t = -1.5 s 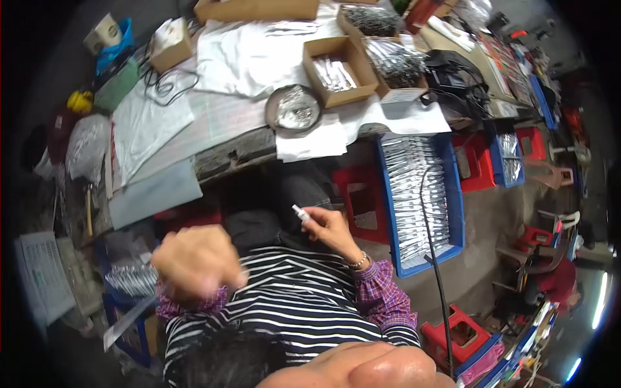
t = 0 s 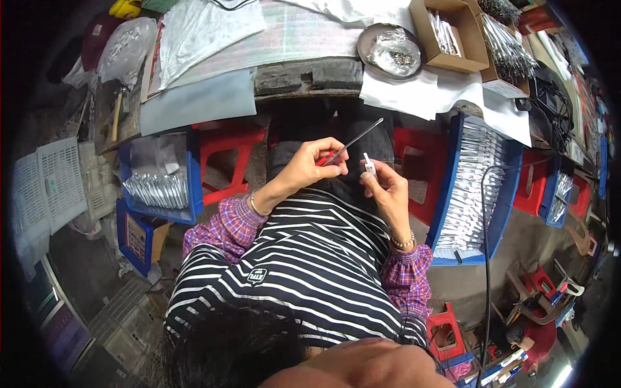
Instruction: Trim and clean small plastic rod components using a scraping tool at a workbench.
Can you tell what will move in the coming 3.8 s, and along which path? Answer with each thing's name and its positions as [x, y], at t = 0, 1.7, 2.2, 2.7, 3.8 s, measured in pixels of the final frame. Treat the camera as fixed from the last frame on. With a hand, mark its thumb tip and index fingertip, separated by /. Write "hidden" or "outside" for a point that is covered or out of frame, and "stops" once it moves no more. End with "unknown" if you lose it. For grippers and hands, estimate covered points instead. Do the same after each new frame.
red-handled screwdriver: [347, 145] [333, 130] [332, 131] [338, 137] [341, 132]
slim metal rod component with white plastic tip: [373, 174] [369, 172] [370, 171] hidden [360, 170]

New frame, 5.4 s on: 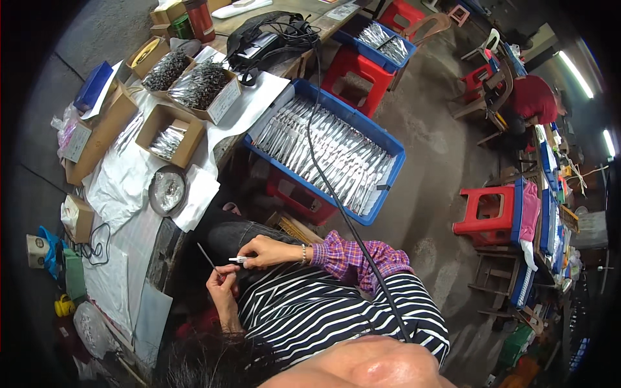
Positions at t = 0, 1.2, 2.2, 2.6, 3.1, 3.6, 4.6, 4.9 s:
red-handled screwdriver: [210, 262] [236, 273] [243, 274] [245, 284] [247, 279] [246, 278] [243, 276] [245, 284]
slim metal rod component with white plastic tip: [247, 260] [255, 244] [254, 237] [253, 241] [258, 243] [258, 242] [257, 236] [255, 238]
left hand: [233, 273]/[232, 269] [243, 285]/[234, 274] [245, 290]/[243, 278] [237, 290]/[249, 280] [248, 291]/[250, 280] [246, 289]/[243, 277] [248, 289]/[241, 276] [238, 287]/[249, 279]
right hand: [246, 264]/[243, 262] [250, 248]/[245, 245] [251, 242]/[245, 237] [253, 241]/[242, 234] [257, 245]/[247, 237] [257, 243]/[250, 236] [255, 239]/[248, 231] [255, 240]/[246, 232]

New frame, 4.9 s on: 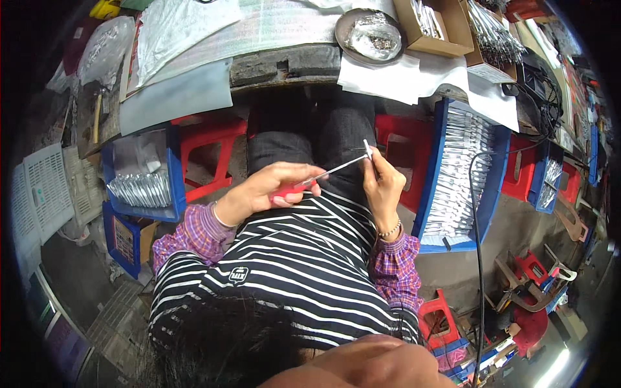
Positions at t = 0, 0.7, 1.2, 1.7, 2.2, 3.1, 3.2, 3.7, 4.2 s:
red-handled screwdriver: [317, 178] [319, 175] [318, 166] [349, 139] [351, 142] [348, 140] [346, 141] [280, 124] [153, 149]
slim metal rod component with white plastic tip: [371, 160] [362, 164] [364, 158] [359, 157] [349, 156] [356, 162] [350, 168] [342, 160] [330, 164]
left hand: [310, 174]/[324, 177] [309, 185]/[316, 175] [309, 177]/[315, 165] [339, 163]/[341, 149] [342, 163]/[344, 148] [342, 173]/[342, 153] [341, 172]/[342, 152] [279, 146]/[277, 139] [153, 158]/[150, 151]
right hand: [367, 160]/[372, 148] [359, 163]/[361, 156] [360, 158]/[363, 146] [362, 154]/[360, 142] [345, 163]/[346, 148] [353, 163]/[348, 158] [355, 160]/[349, 155] [337, 144]/[329, 145] [323, 154]/[317, 151]

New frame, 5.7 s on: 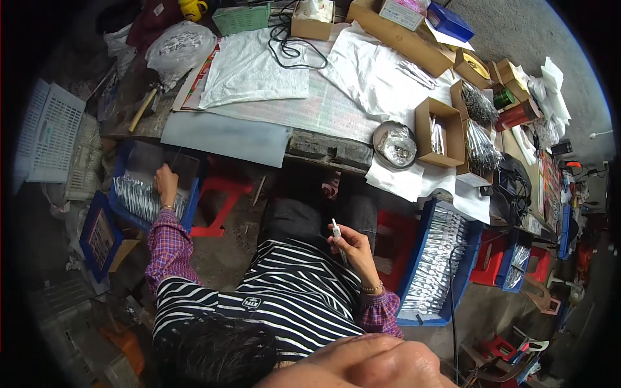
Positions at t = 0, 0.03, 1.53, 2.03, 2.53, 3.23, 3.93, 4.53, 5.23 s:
red-handled screwdriver: [170, 165] [170, 164] [296, 223] [355, 215] [346, 202] [336, 191] [325, 184] [208, 174] [140, 170]
slim metal rod component with white plastic tip: [340, 242] [340, 241] [343, 238] [345, 241] [342, 242] [355, 240] [348, 246] [349, 243] [352, 241]
small white wiping cloth: hidden hidden [284, 238] [343, 222] [337, 209] [330, 214] [321, 203] [223, 184] [154, 179]
left hand: [169, 174]/[167, 170] [168, 173]/[167, 170] [283, 239]/[289, 223] [340, 218]/[343, 210] [340, 210]/[338, 198] [334, 212]/[334, 197] [324, 202]/[322, 188] [219, 174]/[212, 163] [151, 172]/[144, 173]
right hand: [335, 237]/[330, 227] [335, 237]/[330, 227] [340, 236]/[337, 222] [342, 235]/[338, 225] [340, 239]/[336, 225] [365, 224]/[348, 218] [356, 228]/[333, 226] [357, 225]/[336, 223] [354, 228]/[342, 223]

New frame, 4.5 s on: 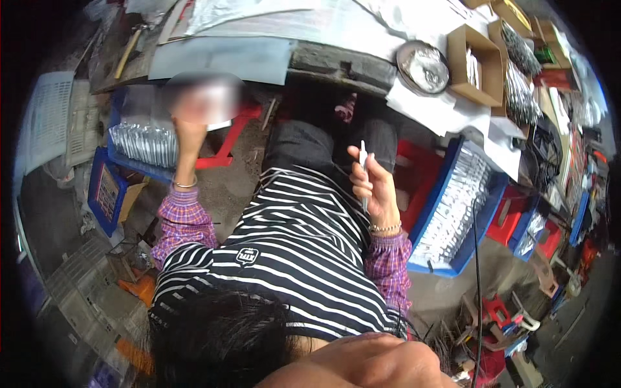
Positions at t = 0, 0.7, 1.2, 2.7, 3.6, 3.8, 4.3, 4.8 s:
red-handled screwdriver: [204, 101] [137, 113] [128, 108] [254, 76] [270, 89] [274, 92] [286, 104] [291, 106]
slim metal rod component with white plastic tip: [364, 175] [367, 173] [366, 172] [473, 197] hidden hidden hidden hidden
small white wiping cloth: [218, 110] [152, 118] [149, 125] stops
left hand: [215, 100]/[207, 90] [148, 112]/[142, 115] [140, 116]/[137, 112] [258, 93]/[262, 87] [273, 107]/[276, 100] [277, 110]/[280, 104] [287, 120]/[292, 115] [291, 123]/[295, 118]
right hand: [374, 155]/[350, 150] [370, 158]/[357, 151] [366, 162]/[355, 153] [472, 205]/[478, 200] [471, 206]/[475, 199] [466, 210]/[471, 205] [445, 199]/[445, 201] [443, 190]/[438, 193]

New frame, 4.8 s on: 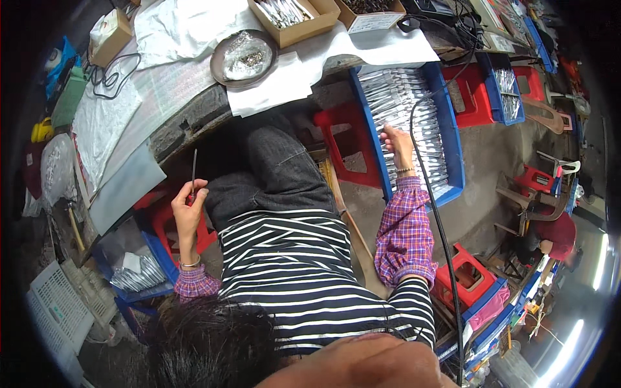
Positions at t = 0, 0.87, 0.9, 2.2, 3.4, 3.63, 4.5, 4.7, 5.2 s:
red-handled screwdriver: [193, 178] [199, 178] [200, 178] [252, 158] [255, 160] [249, 158] [138, 152] [69, 163] [65, 180]
left hand: [204, 190]/[204, 183] [210, 191]/[209, 184] [211, 191]/[210, 184] [260, 181]/[265, 168] [264, 183]/[266, 180] [256, 182]/[257, 179] [151, 166]/[152, 160] [79, 170]/[79, 166] [69, 181]/[66, 178]
right hand: [385, 126]/[384, 131] [386, 125]/[385, 130] [387, 126]/[386, 131] [283, 152]/[279, 120] [288, 163]/[272, 146] [283, 162]/[272, 157] [288, 160]/[272, 158] [286, 160]/[270, 159] [278, 159]/[268, 159]

